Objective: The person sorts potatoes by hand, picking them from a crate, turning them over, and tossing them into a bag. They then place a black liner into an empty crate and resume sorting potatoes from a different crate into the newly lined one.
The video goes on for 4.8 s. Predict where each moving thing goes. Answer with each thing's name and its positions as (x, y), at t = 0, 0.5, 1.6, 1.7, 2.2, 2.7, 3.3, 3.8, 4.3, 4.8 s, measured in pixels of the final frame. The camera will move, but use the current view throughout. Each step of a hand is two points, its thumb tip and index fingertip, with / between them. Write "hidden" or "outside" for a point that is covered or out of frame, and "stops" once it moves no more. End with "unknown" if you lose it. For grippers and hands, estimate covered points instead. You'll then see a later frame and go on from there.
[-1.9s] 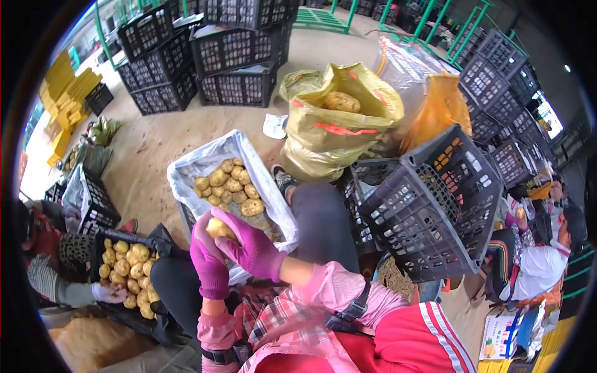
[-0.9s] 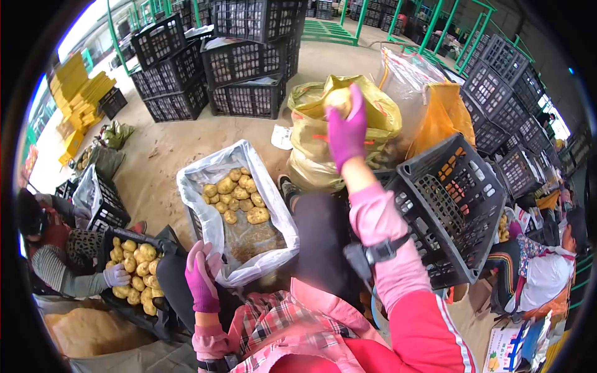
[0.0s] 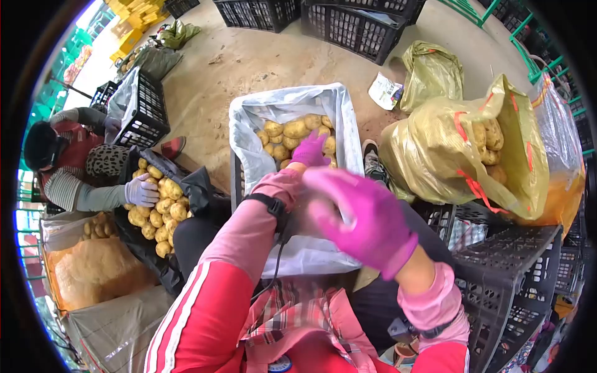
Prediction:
oval potato: hidden hidden (232, 238) (230, 238) (235, 272) (235, 245) (163, 196) (167, 188) hidden hidden
round blemished potato: hidden hidden (261, 205) (260, 201) (227, 222) (238, 226) (212, 213) (211, 204) (189, 211) (207, 212)
left hand: (327, 158)/(325, 135) (332, 156)/(330, 138) (203, 225)/(232, 206) (195, 220)/(231, 209) (214, 242)/(219, 198) (255, 246)/(220, 208) (157, 200)/(165, 192) (177, 190)/(176, 193) (161, 204)/(185, 201) (212, 241)/(200, 194)
right hand: (316, 207)/(314, 177) (283, 258)/(270, 222) (272, 179)/(256, 176) (271, 183)/(254, 175) (234, 247)/(223, 195) (229, 207)/(234, 203) (201, 220)/(211, 193) (204, 212)/(210, 181) (185, 231)/(192, 190) (201, 222)/(208, 187)

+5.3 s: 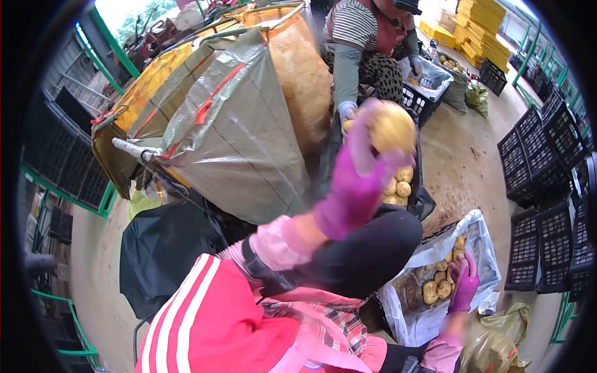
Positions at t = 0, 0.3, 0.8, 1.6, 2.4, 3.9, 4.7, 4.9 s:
oval potato: hidden hidden hidden hidden (451, 266) (427, 283) (424, 285) (420, 288)
round yellow potato: hidden hidden hidden hidden (465, 263) (451, 283) (448, 285) (446, 289)
left hand: (400, 158)/(386, 119) (283, 89)/(306, 83) (450, 255)/(451, 252) (449, 260)/(450, 257) (439, 260)/(446, 250) (441, 289)/(454, 276) stops
right hand: (465, 260)/(465, 253) (456, 268)/(458, 261) (434, 291)/(439, 291) (438, 259)/(444, 255) (463, 265)/(459, 259) (468, 289)/(463, 281) (457, 290)/(458, 286) (463, 293)/(459, 288)

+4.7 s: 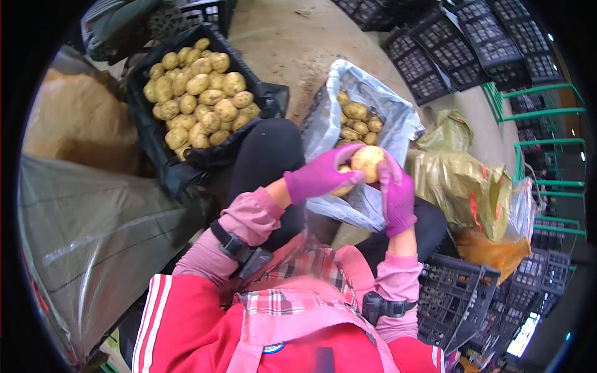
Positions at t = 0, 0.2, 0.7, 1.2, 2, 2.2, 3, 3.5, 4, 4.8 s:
oval potato: (342, 183) (340, 187) (272, 72) (254, 106) stops
round yellow potato: (368, 163) (369, 167) (344, 148) (367, 145) (351, 154) (317, 145) (209, 207) (180, 151) (201, 144) hidden
left hand: (366, 178)/(366, 148) (367, 181)/(364, 150) (282, 87)/(269, 72) (256, 112)/(251, 100) (338, 152)/(350, 130) (301, 141)/(302, 111) (198, 204)/(199, 196) (182, 148)/(176, 145) (193, 140)/(186, 131) (180, 149)/(162, 145)
right hand: (383, 163)/(379, 153) (392, 159)/(381, 154) (354, 153)/(357, 132) (376, 153)/(381, 130) (350, 159)/(364, 137) (370, 148)/(363, 136) (232, 142)/(231, 113) (207, 167)/(206, 165) (205, 170)/(204, 167) (325, 213)/(333, 193)

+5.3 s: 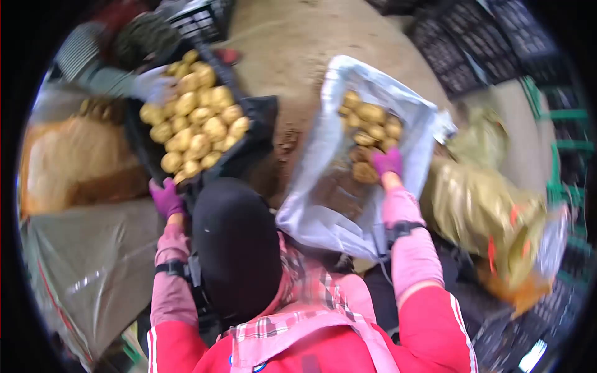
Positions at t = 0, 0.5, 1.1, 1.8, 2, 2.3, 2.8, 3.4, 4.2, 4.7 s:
large knobbly potato: hidden hidden (278, 272) (196, 145) (209, 152) hidden hidden hidden hidden hidden
black crate liner: (198, 121) (196, 127) (187, 127) (178, 129) (178, 130) (170, 141) (173, 154) (175, 147) (177, 139) (167, 137)
left hand: (169, 177)/(157, 174) (164, 179)/(150, 180) (165, 177)/(150, 178) (164, 185)/(149, 180) (165, 182)/(148, 179) (175, 220)/(166, 209) (179, 356)/(171, 356) (164, 351)/(158, 349) (154, 213)/(162, 207) (189, 184)/(183, 170)
right hand: (373, 152)/(387, 149) (380, 142)/(394, 138) (292, 303)/(292, 228) (205, 157)/(190, 146) (211, 162)/(201, 152) (219, 166)/(212, 142) (250, 169)/(230, 148) (297, 176)/(300, 147) (269, 102)/(272, 104) (245, 80)/(246, 81)

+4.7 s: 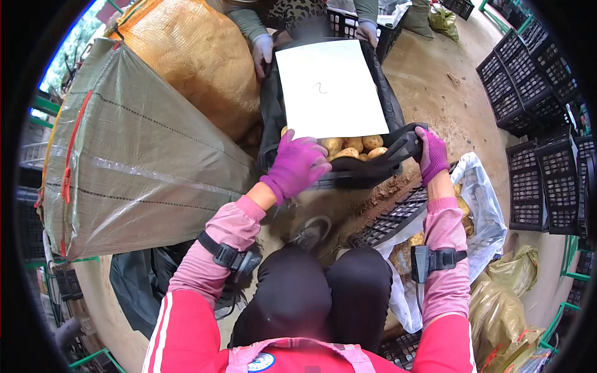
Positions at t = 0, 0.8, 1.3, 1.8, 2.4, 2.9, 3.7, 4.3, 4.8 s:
black crate liner: (334, 117) (334, 115) (328, 115) (325, 105) (318, 97) (325, 100) (337, 109) stops
red tie string: hidden hidden hidden (322, 183) (335, 90) (309, 140) (296, 126) (288, 123) (300, 124)
left hand: (319, 171)/(323, 155) (333, 159)/(328, 166) (340, 186)/(351, 158) (345, 166)/(342, 160) (321, 127)/(303, 142) (331, 137)/(325, 158) (304, 114)/(311, 139) (290, 106)/(302, 129) (304, 104)/(317, 129)
right hand: (419, 127)/(414, 127) (327, 184)/(344, 176) (338, 183)/(350, 186) (319, 207)/(331, 214) (366, 83)/(355, 81) (335, 131)/(332, 118) outside unknown

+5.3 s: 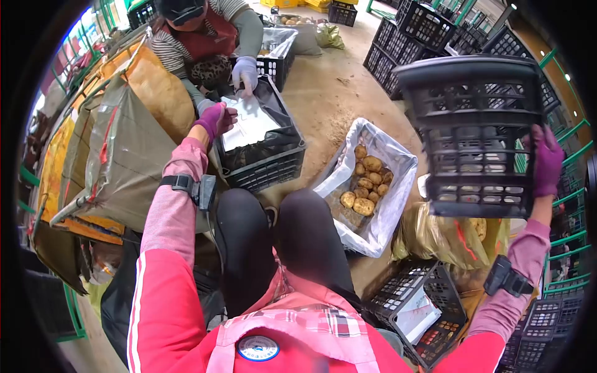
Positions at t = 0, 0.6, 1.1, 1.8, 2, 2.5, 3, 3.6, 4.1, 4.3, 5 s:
red tie string: (229, 112) (214, 112) (193, 112) (193, 112) (193, 112) (193, 112) hidden hidden hidden hidden hidden
black plastic crate: (474, 135) (374, 127) (338, 156) (322, 142) (331, 133) (427, 112) stops
black liner sheet: (137, 308) (137, 308) (137, 308) (150, 315) (143, 319) (121, 322) (270, 146) (378, 162) (404, 117) (397, 133) (385, 138)
left hand: (225, 103)/(237, 111) (227, 79)/(234, 83) (152, 237)/(150, 229) (141, 304)/(142, 307) (108, 307)/(111, 310) (137, 274)/(133, 268) (179, 257)/(169, 233) (368, 72)/(375, 69) (400, 63)/(395, 64) (384, 88)/(367, 83) (369, 95)/(355, 93)
right hand: (535, 131)/(534, 125) (380, 195)/(381, 181) (365, 185)/(365, 161) (315, 178)/(315, 159) (317, 175)/(316, 158) (152, 245)/(149, 234) (379, 62)/(379, 50) (425, 115)/(426, 115) (391, 128)/(397, 118) (409, 136)/(413, 136) (415, 99)/(417, 107)

